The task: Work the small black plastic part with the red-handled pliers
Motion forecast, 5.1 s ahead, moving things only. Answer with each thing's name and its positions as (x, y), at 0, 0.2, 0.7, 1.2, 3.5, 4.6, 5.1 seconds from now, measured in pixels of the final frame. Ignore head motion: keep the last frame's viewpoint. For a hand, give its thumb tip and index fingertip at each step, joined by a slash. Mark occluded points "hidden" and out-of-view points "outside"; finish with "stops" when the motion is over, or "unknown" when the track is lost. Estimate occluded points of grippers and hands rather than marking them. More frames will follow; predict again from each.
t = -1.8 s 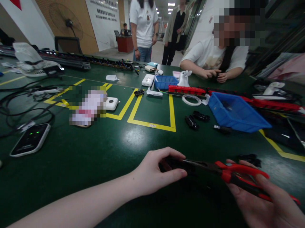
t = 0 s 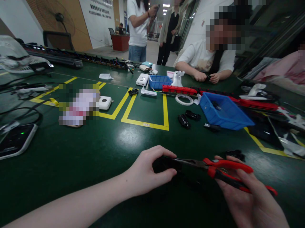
red-handled long-nose pliers: (217, 169) (216, 168) (214, 165) (209, 168) (214, 172) (216, 172) (220, 172)
left hand: (176, 172)/(178, 158) (175, 171)/(178, 158) (174, 172)/(178, 164) (166, 167)/(178, 165) (175, 169)/(181, 160) (173, 162)/(180, 159) (173, 165)/(181, 165)
right hand: (233, 160)/(229, 157) (231, 160)/(227, 156) (226, 158)/(223, 155) (219, 159)/(214, 154) (226, 171)/(222, 161) (235, 167)/(227, 157) (242, 167)/(233, 157)

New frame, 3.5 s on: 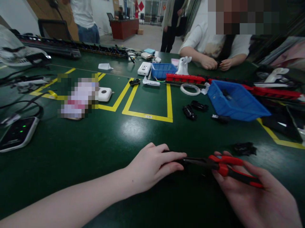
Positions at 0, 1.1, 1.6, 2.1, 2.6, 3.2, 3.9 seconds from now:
red-handled long-nose pliers: (223, 166) (225, 166) (229, 166) (234, 170) (230, 171) (228, 168) (229, 168)
small black plastic part: (173, 160) (170, 153) (171, 154) (171, 152) (172, 151) (171, 152) (172, 148)
left hand: (180, 163)/(187, 154) (178, 156)/(185, 152) (178, 158)/(186, 158) (177, 156)/(185, 151) (176, 156)/(183, 146) (176, 161)/(186, 149) (174, 156)/(181, 148)
right hand: (237, 165)/(232, 155) (249, 162)/(240, 151) (257, 162)/(247, 150) (279, 165)/(258, 154) (277, 172)/(251, 153) (272, 169)/(249, 153) (276, 167)/(251, 152)

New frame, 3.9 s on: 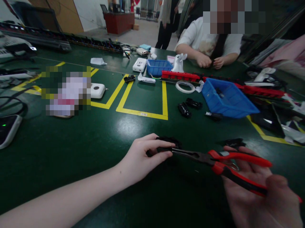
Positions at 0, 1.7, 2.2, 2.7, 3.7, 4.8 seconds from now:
red-handled long-nose pliers: (222, 163) hidden hidden (213, 157) (222, 167) (226, 171)
left hand: (169, 153)/(176, 145) (172, 153)/(177, 142) (171, 152)/(176, 141) (169, 147)/(174, 140) (169, 148)/(176, 138) (169, 148)/(177, 142)

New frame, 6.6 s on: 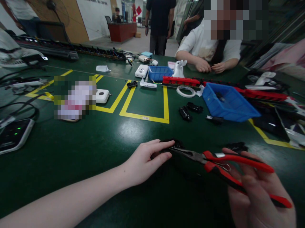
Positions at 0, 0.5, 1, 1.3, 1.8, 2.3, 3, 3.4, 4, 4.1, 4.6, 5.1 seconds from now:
red-handled long-nose pliers: (217, 164) (214, 163) (208, 160) (207, 162) (214, 165) (221, 150) (196, 146) (188, 144) (184, 135) (185, 135) (191, 138) (191, 138)
small black plastic part: (168, 146) (164, 148) (161, 146) (162, 154) (164, 156) (165, 152) (164, 151) (150, 141) (151, 138) (152, 137) (154, 137) (155, 137)
left hand: (170, 152)/(176, 140) (170, 150)/(176, 145) (165, 144)/(173, 141) (170, 154)/(178, 144) (172, 156)/(177, 147) (170, 160)/(172, 149) (162, 159)/(165, 153) (146, 141)/(149, 139) (151, 142)/(152, 140) (152, 142)/(152, 140) (152, 142)/(155, 138) (159, 152)/(166, 120)
right hand: (236, 165)/(241, 152) (232, 165)/(235, 148) (218, 172)/(236, 143) (219, 169)/(235, 146) (232, 171)/(244, 149) (238, 151)/(249, 141) (204, 159)/(215, 138) (194, 156)/(199, 135) (189, 141)/(185, 129) (189, 141)/(187, 129) (194, 143)/(194, 129) (195, 144)/(194, 128)

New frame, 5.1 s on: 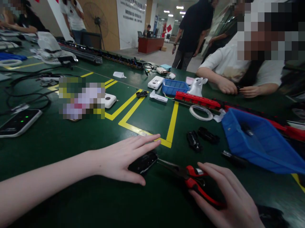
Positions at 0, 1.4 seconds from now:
small black plastic part: (144, 162) (150, 167)
left hand: (144, 185)/(162, 144) (154, 186)/(161, 164)

